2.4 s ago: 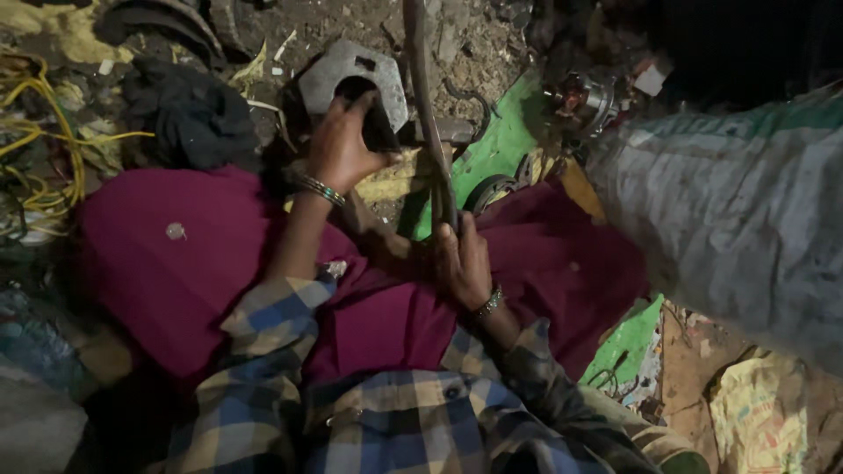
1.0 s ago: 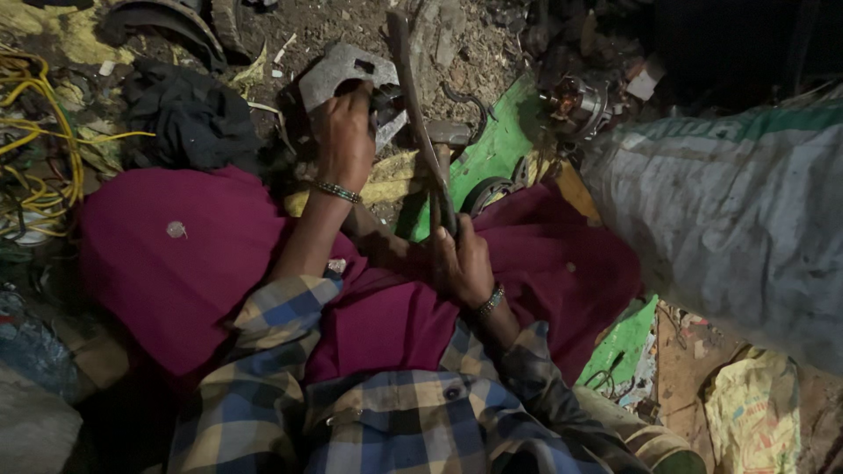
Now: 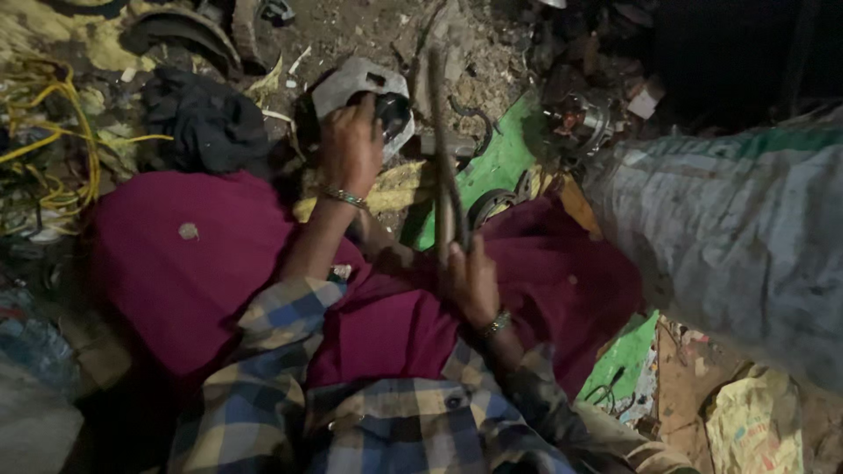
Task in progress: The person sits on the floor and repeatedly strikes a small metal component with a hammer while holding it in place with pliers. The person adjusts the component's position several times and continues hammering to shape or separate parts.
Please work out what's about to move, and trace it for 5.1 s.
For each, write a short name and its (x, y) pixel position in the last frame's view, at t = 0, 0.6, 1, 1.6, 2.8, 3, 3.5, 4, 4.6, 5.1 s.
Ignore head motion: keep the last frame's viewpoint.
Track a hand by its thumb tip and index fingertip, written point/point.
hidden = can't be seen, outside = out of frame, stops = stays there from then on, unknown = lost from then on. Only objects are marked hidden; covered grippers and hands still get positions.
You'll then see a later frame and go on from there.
round black metal cup: (389, 113) (394, 119) (394, 117) (354, 127) (361, 103) (346, 109) (318, 121) (308, 117) (330, 121) (359, 129)
long curved metal blade: (444, 161) (456, 166) (487, 132) (494, 138) stops
red-handled pliers: hidden hidden hidden hidden hidden hidden hidden hidden (656, 156) (446, 235)
left hand: (380, 122)/(372, 94) (380, 119)/(373, 94) (387, 120)/(371, 95) (350, 119)/(336, 101) (322, 79)/(356, 61) (309, 89)/(326, 66) (283, 92)/(312, 80) (275, 92)/(289, 75) (300, 94)/(317, 85) (342, 116)/(337, 87)
right hand: (449, 245)/(461, 238) (462, 254)/(470, 251) (495, 198)/(511, 188) (477, 205)/(484, 198) (469, 234)/(504, 192) (458, 239)/(473, 237) (486, 150)/(511, 148) (485, 142)/(506, 141) (738, 132)/(740, 116) (443, 232)/(434, 232)

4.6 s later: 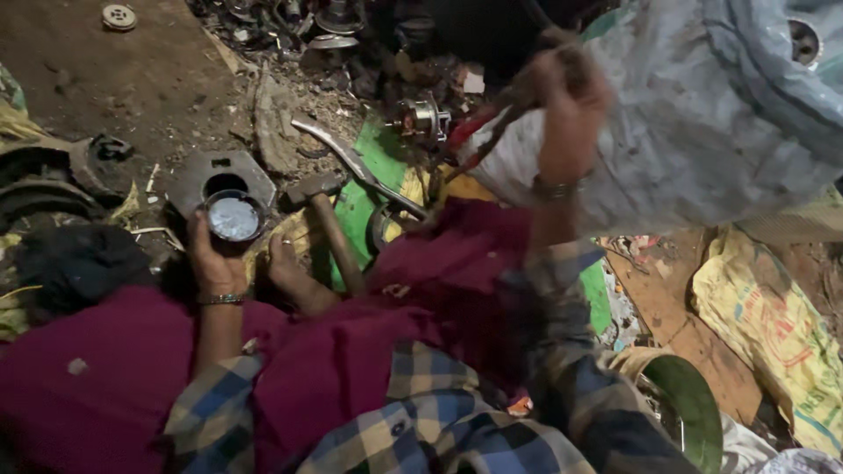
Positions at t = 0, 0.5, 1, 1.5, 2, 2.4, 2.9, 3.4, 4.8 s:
round black metal cup: (233, 219) (260, 213) (293, 211) (302, 212) (300, 209) (302, 208) (303, 207) (301, 204) (289, 196)
red-handled pliers: (498, 116) (380, 266) (352, 307) (348, 262) (346, 255) (348, 254) (345, 253) (353, 253) (358, 229)
left hand: (194, 208)/(208, 195) (237, 209)/(225, 188) (249, 200)/(278, 183) (270, 197)/(293, 187) (272, 194)/(304, 186) (273, 193)/(309, 186) (280, 193)/(309, 185) (291, 197)/(307, 185) (288, 193)/(292, 163)
right hand: (540, 68)/(536, 56) (375, 264)/(368, 269) (374, 345)/(350, 308) (352, 292)/(336, 271) (354, 290)/(337, 259) (353, 289)/(339, 257) (353, 289)/(334, 256) (371, 291)/(359, 281) (369, 262)/(363, 221)

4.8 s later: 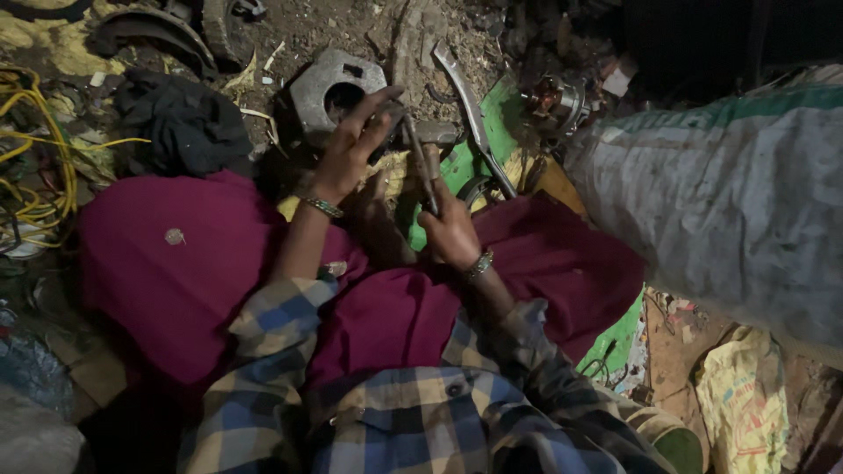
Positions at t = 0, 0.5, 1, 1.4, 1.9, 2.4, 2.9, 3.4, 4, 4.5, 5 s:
round black metal cup: (385, 124) (384, 121) (374, 120) (368, 108) (374, 112) (380, 113) (388, 126) (401, 133) stops
red-handled pliers: (423, 178) (423, 179) (437, 181) (445, 190) (457, 198) (453, 206) (450, 209) (441, 208) (438, 203) stops
left hand: (389, 122)/(398, 89) (403, 138)/(400, 92) (388, 113)/(389, 95) (340, 94)/(361, 89) (336, 105)/(356, 90) (332, 104)/(346, 85) (358, 105)/(393, 92) (391, 126)/(415, 110) (400, 136)/(416, 113) stops
right hand: (421, 215)/(431, 172) (423, 217)/(427, 181) (428, 190)/(450, 186) (446, 220)/(454, 195) (460, 228)/(440, 203) (463, 232)/(448, 207) (457, 242)/(449, 209) (446, 250)/(430, 210) (442, 245)/(426, 214) stops

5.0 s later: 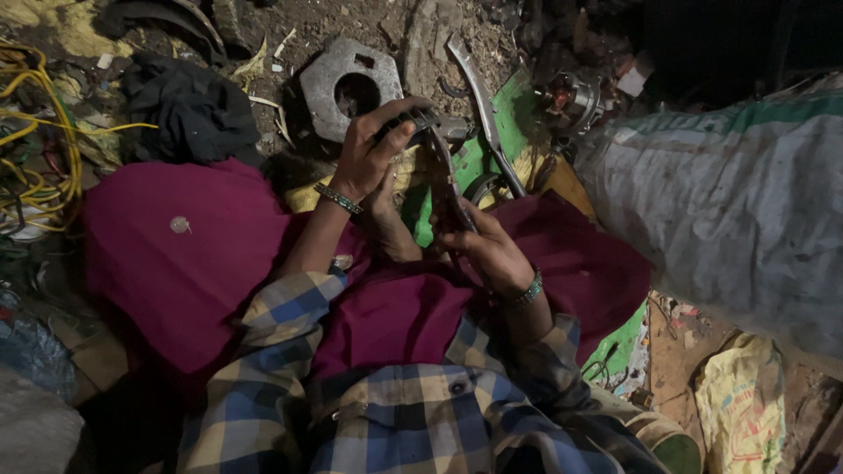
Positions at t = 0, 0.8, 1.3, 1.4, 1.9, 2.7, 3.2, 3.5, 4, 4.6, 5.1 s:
round black metal cup: (404, 126) (401, 123) (399, 127) (396, 122) (368, 111) (352, 105) (355, 101) (355, 100) (360, 106) stops
red-handled pliers: (449, 195) (448, 200) (466, 188) (480, 175) (521, 159) (528, 180) stops
wooden-handled hammer: (444, 161) (444, 161) (444, 161) (444, 161) (444, 161) (444, 161) (449, 160) (448, 148) (420, 108) (502, 9) hidden
left hand: (410, 127)/(424, 104) (407, 125)/(414, 98) (373, 93)/(388, 98) (370, 88)/(379, 85) (372, 125)/(350, 86) (374, 99)/(335, 88) (374, 85)/(356, 80) (371, 83)/(354, 91) (370, 82)/(357, 91) (367, 85)/(360, 99) (364, 85)/(357, 95)
right hand: (448, 239)/(433, 208) (449, 242)/(437, 199) (460, 213)/(459, 187) (470, 199)/(473, 179) (492, 182)/(532, 149) (434, 192)/(455, 171) (434, 183)/(426, 188) (425, 190)/(429, 169) (405, 194)/(423, 164) (435, 187)/(464, 150) (444, 183)/(471, 152)

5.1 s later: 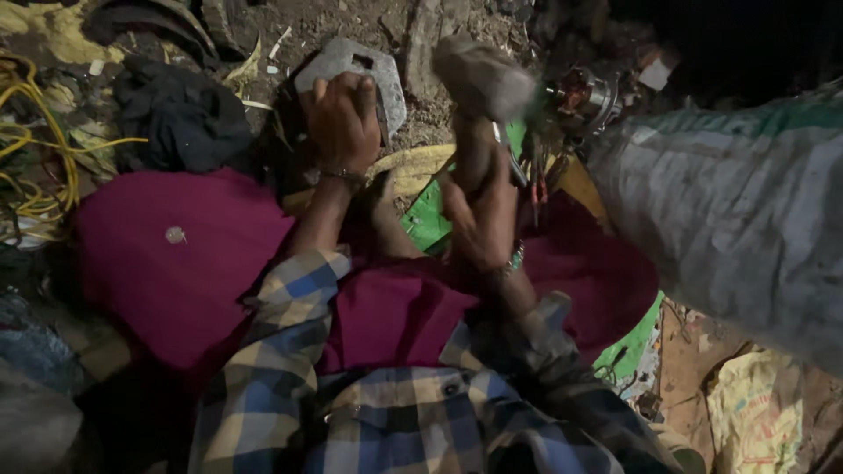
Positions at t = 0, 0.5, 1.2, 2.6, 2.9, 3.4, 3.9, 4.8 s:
wooden-handled hammer: (476, 134) (443, 134) (457, 136) (443, 152) (424, 152) (405, 152) (475, 157) (464, 137)
left hand: (368, 80)/(362, 88) (361, 75)/(357, 88) (356, 82)/(352, 94) (361, 83)/(367, 89) (351, 84)/(357, 89) (349, 86)/(355, 93) (350, 91)/(352, 92) (351, 82)/(360, 63)
right hand: (450, 182)/(479, 150) (432, 175)/(456, 141) (441, 183)/(472, 148) (427, 188)/(453, 155) (418, 187)/(435, 159) (405, 189)/(421, 160) (437, 195)/(448, 160) (443, 176)/(469, 148)

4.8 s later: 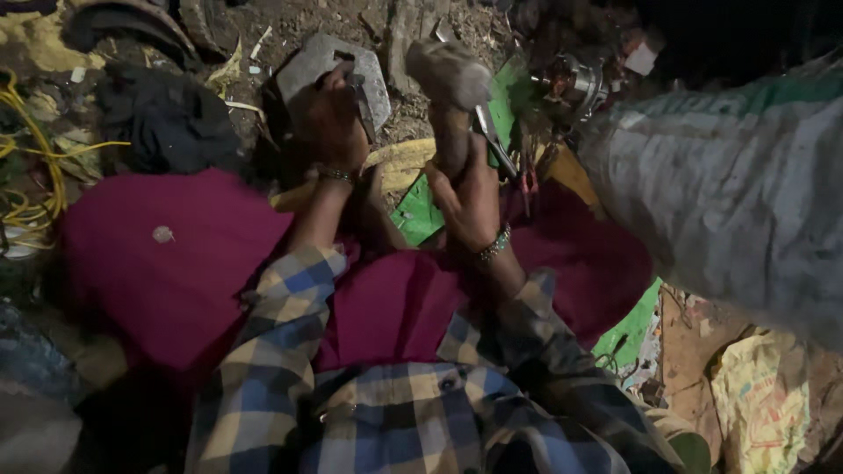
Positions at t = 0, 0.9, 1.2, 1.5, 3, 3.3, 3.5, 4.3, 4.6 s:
round black metal cup: (357, 103) (355, 105) (354, 107) (345, 101) (369, 135) (375, 131) (398, 149) (424, 166) (407, 146)
wooden-handled hammer: (450, 129) (403, 146) (488, 130) (410, 140) (441, 169) (443, 199) stops
left hand: (339, 82)/(347, 63) (337, 90)/(342, 72) (344, 94)/(346, 76) (335, 84)/(333, 65) (383, 116)/(365, 98) (367, 109)/(350, 103) (380, 124)/(369, 112) (401, 156)/(407, 130) (383, 133)/(378, 95)
right hand: (434, 171)/(459, 142) (400, 186)/(418, 154) (444, 180)/(471, 154) (404, 173)/(423, 146) (435, 176)/(429, 177) (434, 163)/(447, 147) (434, 164)/(427, 131) (466, 166)/(438, 134) (441, 159)/(427, 124)

